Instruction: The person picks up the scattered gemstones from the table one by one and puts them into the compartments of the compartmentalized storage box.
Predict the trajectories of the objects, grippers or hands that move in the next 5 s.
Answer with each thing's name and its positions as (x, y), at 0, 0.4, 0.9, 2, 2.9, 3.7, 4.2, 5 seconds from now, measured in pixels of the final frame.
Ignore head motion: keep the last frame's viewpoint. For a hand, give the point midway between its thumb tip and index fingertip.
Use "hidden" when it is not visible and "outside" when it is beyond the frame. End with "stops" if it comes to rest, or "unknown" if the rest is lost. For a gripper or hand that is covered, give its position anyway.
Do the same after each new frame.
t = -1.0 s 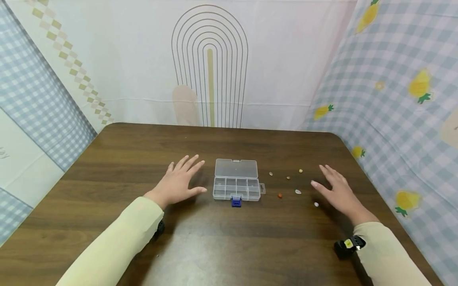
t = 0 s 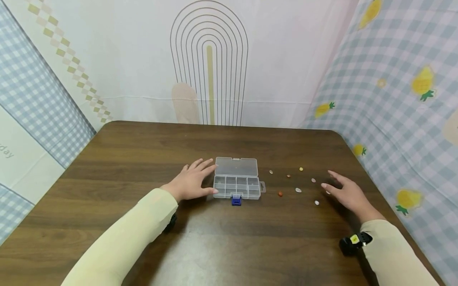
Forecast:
right hand: (326, 176) (325, 181) (327, 187) (327, 190) (325, 186) (308, 173) (289, 170) (266, 171)

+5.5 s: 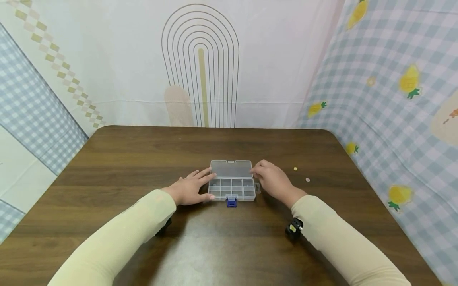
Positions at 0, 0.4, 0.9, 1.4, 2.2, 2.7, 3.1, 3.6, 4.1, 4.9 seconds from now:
right hand: (253, 174) (250, 177) (249, 180) (249, 182) (247, 173) (259, 169) (269, 169) (285, 169) (297, 174) (306, 183)

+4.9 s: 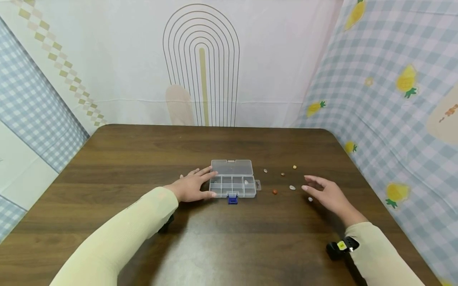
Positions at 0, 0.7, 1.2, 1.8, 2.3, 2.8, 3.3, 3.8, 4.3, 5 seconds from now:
right hand: (305, 181) (306, 190) (307, 195) (308, 197) (308, 198) (308, 198) (302, 190) (294, 185) (280, 179) (263, 175)

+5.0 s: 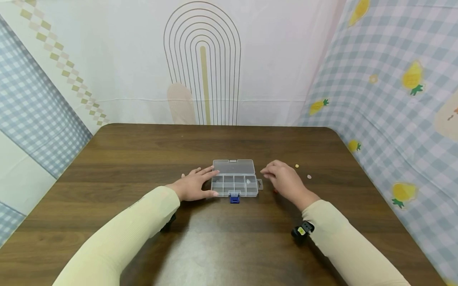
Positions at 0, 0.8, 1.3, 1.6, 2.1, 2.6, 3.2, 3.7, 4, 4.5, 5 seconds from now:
right hand: (265, 175) (247, 175) (240, 178) (238, 178) (237, 178) (236, 170) (252, 168) (268, 167) (274, 168) (285, 167) (292, 175)

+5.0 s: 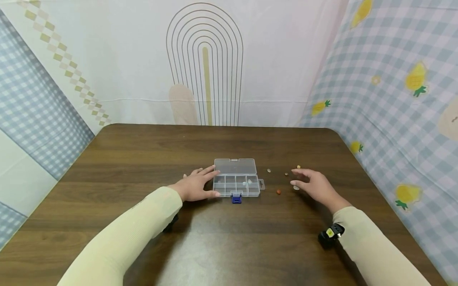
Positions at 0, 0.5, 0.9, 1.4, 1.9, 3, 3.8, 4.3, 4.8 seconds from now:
right hand: (293, 176) (294, 182) (294, 184) (294, 186) (294, 186) (284, 177) (264, 169) (252, 168) (241, 172)

